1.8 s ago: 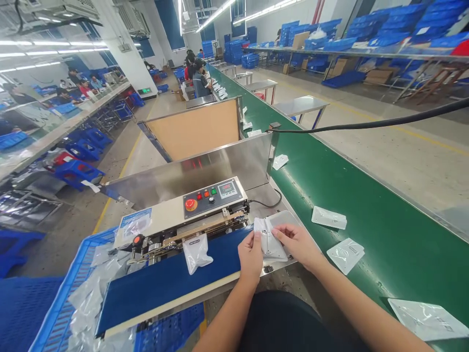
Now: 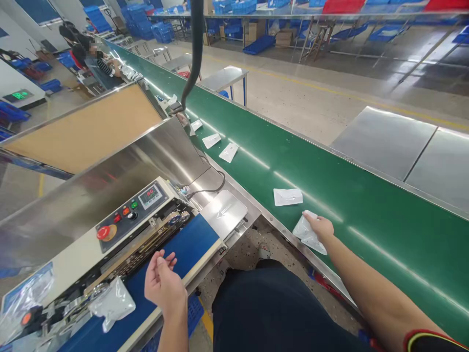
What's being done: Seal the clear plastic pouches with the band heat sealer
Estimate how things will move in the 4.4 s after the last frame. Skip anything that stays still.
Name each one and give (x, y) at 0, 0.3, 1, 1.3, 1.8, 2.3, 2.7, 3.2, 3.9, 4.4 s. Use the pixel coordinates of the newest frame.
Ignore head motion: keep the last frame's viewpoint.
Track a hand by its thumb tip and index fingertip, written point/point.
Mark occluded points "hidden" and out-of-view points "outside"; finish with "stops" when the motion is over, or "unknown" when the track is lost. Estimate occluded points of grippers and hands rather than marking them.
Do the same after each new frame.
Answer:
clear plastic pouch: (288, 198) (289, 200) (159, 246) (148, 256) (143, 246) outside outside outside hidden hidden
clear plastic pouch: (303, 227) (280, 220) (192, 261) (161, 271) (170, 247) (140, 300) (154, 265) (191, 225) (156, 270) (156, 270)
clear plastic pouch: (315, 241) (282, 232) (200, 263) (159, 277) (157, 256) outside (109, 315) (178, 245) (137, 289) (159, 259)
left hand: (162, 257)/(160, 253) (157, 270)/(156, 266) (199, 232)/(212, 236) (195, 232)/(205, 243) unknown
right hand: (307, 215)/(313, 219) (301, 202)/(303, 206) (210, 230)/(218, 228) (210, 227)/(218, 229) (202, 216)/(211, 212) (195, 234)/(205, 230) (194, 234)/(204, 233) (202, 215)/(212, 212) (182, 231)/(189, 230) (196, 223)/(195, 222)

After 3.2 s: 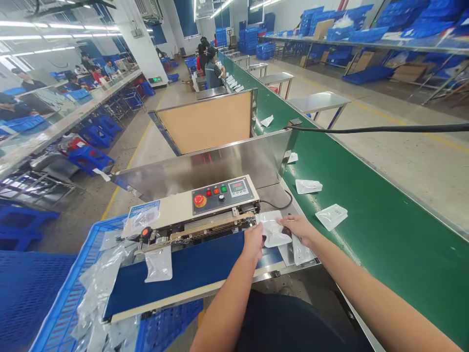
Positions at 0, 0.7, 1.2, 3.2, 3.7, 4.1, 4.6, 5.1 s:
clear plastic pouch: (273, 229) (225, 247) (225, 247) hidden hidden hidden hidden hidden
clear plastic pouch: (301, 250) (281, 266) (279, 246) (172, 260) (172, 260) hidden hidden hidden
clear plastic pouch: (309, 186) (309, 186) (309, 186) (328, 204) (277, 241) (264, 234) (163, 251) (163, 251)
clear plastic pouch: (331, 216) (331, 216) (331, 216) (331, 227) (304, 265) (296, 247) (273, 255) (276, 237)
left hand: (267, 219)/(266, 228) (256, 255)/(252, 246) (266, 239)/(274, 246) (221, 270)/(217, 268) (265, 233)/(273, 241) (258, 223)/(262, 233) (263, 252)/(260, 244) (263, 229)/(267, 242)
right hand: (274, 222)/(281, 225) (265, 230)/(263, 230) (287, 232)/(274, 227) (327, 201)/(327, 207) (280, 232)/(277, 236) (274, 221)/(280, 227) (263, 223)/(265, 225) (282, 226)/(285, 234)

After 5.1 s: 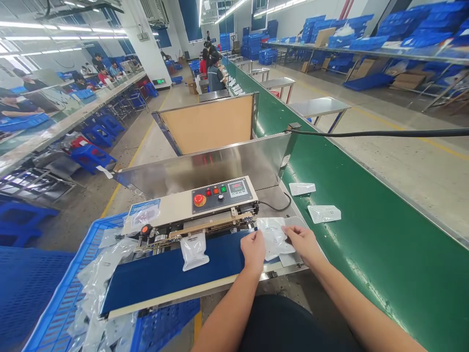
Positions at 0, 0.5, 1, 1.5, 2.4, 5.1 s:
clear plastic pouch: (273, 238) (248, 235) (212, 245) (212, 245) hidden hidden
clear plastic pouch: (324, 213) (324, 213) (319, 209) (316, 206) (291, 249) (163, 248)
clear plastic pouch: (302, 189) (302, 189) (302, 189) (305, 183) (259, 231) (124, 255)
clear plastic pouch: hidden hidden (297, 152) (297, 152) (297, 152) (295, 191)
left hand: (261, 230)/(264, 242) (237, 227)/(240, 231) (196, 269)/(194, 268) (222, 254)/(221, 255) (250, 228)/(252, 242) (262, 245)/(260, 241)
right hand: (279, 226)/(282, 235) (266, 215)/(269, 223) unknown

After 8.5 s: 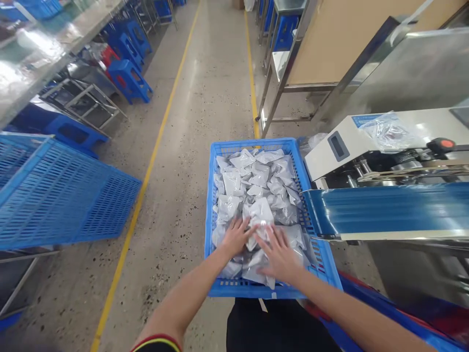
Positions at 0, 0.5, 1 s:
shallow blue crate of pouches: (262, 215) (262, 215) (250, 204)
left hand: (245, 242)/(257, 224) (243, 233)/(237, 210) (253, 138)/(248, 134)
right hand: (257, 269)/(253, 236) (283, 268)/(283, 245) (276, 275)/(268, 275)

